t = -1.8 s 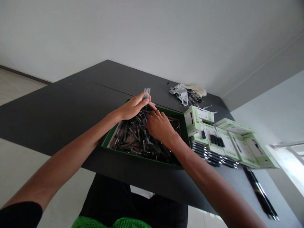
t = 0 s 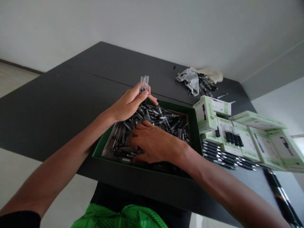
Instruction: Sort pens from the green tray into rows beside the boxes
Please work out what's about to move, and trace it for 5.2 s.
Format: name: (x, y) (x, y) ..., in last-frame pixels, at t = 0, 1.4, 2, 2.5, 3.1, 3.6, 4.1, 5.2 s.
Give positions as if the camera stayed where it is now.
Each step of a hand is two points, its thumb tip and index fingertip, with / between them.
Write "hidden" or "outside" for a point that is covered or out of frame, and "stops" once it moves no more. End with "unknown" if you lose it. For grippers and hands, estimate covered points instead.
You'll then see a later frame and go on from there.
bunch of clear and black pens: (144, 85) (144, 85) (152, 100) (152, 99) (205, 92) (258, 147) hidden (243, 140)
small bunch of clear and black pens: hidden hidden hidden hidden (146, 91) (148, 93) (148, 93) (149, 98)
clear pen with black grip: hidden (146, 136) (157, 97) hidden hidden hidden hidden hidden
left hand: (152, 91)/(152, 95) (151, 90)/(152, 93) (158, 106)/(158, 108) (157, 105)/(157, 107) (156, 99)/(160, 99) (158, 100)/(160, 100) (157, 100)/(160, 100) (153, 94)/(153, 106)
right hand: (132, 159)/(135, 149) (146, 120)/(143, 120) (168, 86)/(161, 86) (162, 92)/(153, 74) (208, 86)/(195, 83) (255, 138)/(254, 141) unknown

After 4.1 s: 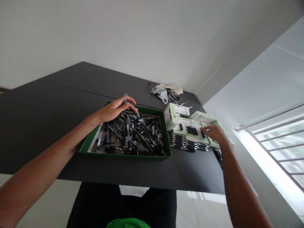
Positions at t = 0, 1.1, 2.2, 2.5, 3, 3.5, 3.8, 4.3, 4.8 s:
small bunch of clear and black pens: (125, 99) (126, 102) (180, 109) (207, 130) (203, 132) (201, 131) (201, 132) hidden hidden
left hand: (132, 103)/(135, 104) (128, 99)/(130, 108) (123, 99)/(135, 91) (126, 100)/(135, 93) (126, 101)/(136, 95) (127, 101)/(136, 96) (128, 103)/(140, 103) (135, 120)/(139, 120) (135, 125)/(143, 126)

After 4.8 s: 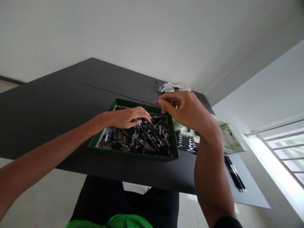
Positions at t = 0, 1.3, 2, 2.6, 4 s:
left hand: (142, 124)/(151, 125) (151, 133)/(154, 135) (144, 139)/(151, 138) (145, 139)/(151, 138) (139, 125)/(132, 127)
right hand: (159, 102)/(156, 107) (175, 98)/(167, 99) (178, 98)/(169, 97) (173, 103)/(164, 104) (153, 130)/(154, 132)

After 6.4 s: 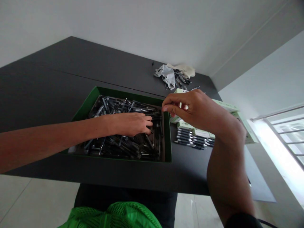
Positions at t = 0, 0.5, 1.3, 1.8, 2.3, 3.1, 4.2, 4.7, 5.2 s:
clear pen with black grip: hidden hidden hidden hidden hidden hidden (136, 106) (136, 109) (133, 112)
left hand: (142, 128)/(145, 136) (148, 136)/(134, 132) (147, 136)/(144, 138) (152, 141)/(155, 147) (155, 147)/(154, 152) (156, 143)/(152, 149) (141, 108)/(128, 103) (134, 102)/(129, 106) (118, 118)/(121, 120)
right hand: (164, 106)/(162, 112) (166, 107)/(163, 112) (158, 114)/(156, 119) (160, 113)/(159, 118) (159, 113)/(160, 117) (160, 109)/(160, 115) (139, 110)/(139, 107) (137, 108)/(138, 110) (135, 112)/(136, 113)

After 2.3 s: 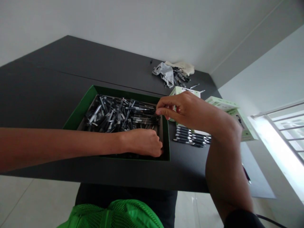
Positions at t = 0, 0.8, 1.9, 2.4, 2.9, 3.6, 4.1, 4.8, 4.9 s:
clear pen with black grip: hidden hidden (132, 104) (132, 108) (129, 110) (154, 91) (153, 95) (142, 95) (142, 94)
clear pen with black grip: hidden hidden hidden hidden hidden (141, 106) (137, 102) (132, 97) (131, 96)
left hand: (154, 146)/(153, 150) (155, 142)/(151, 148) (137, 106)/(125, 102) (130, 100)/(126, 104) (116, 117)/(119, 119) (140, 104)/(141, 99) (134, 102)/(135, 105) (143, 102)/(141, 100) (143, 101)/(139, 100)
right hand: (157, 111)/(157, 116) (157, 107)/(158, 113) (136, 108)/(136, 105) (133, 107)/(135, 109) (132, 110)/(133, 111) (147, 93)/(149, 97) (147, 101)/(148, 101) (132, 98)/(135, 98) (131, 98)/(134, 97)

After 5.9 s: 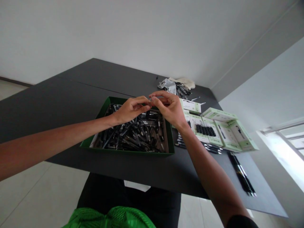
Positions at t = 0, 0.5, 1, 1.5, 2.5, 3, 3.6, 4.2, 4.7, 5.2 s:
clear pen with black grip: (151, 100) (148, 103) (147, 106) (146, 105) (218, 132) (216, 132) (215, 133) hidden hidden hidden
clear pen with black grip: (148, 103) (146, 105) (145, 109) (144, 105) (216, 132) (214, 132) (212, 133) hidden hidden hidden
left hand: (152, 109)/(153, 107) (152, 107)/(152, 108) (150, 102)/(150, 101) (147, 101)/(148, 95) (143, 99)/(151, 102) (142, 98)/(151, 104) (142, 99)/(145, 101) (140, 110)/(144, 111) (146, 129)/(147, 131) (144, 133)/(146, 136)
right hand: (150, 97)/(149, 99) (150, 101)/(147, 102) (146, 107)/(150, 109) (145, 109)/(146, 111) (219, 131)/(225, 136) (217, 131)/(221, 135) (198, 113)/(194, 115) (184, 73)/(181, 98) (169, 73)/(170, 87) (180, 75)/(181, 82)

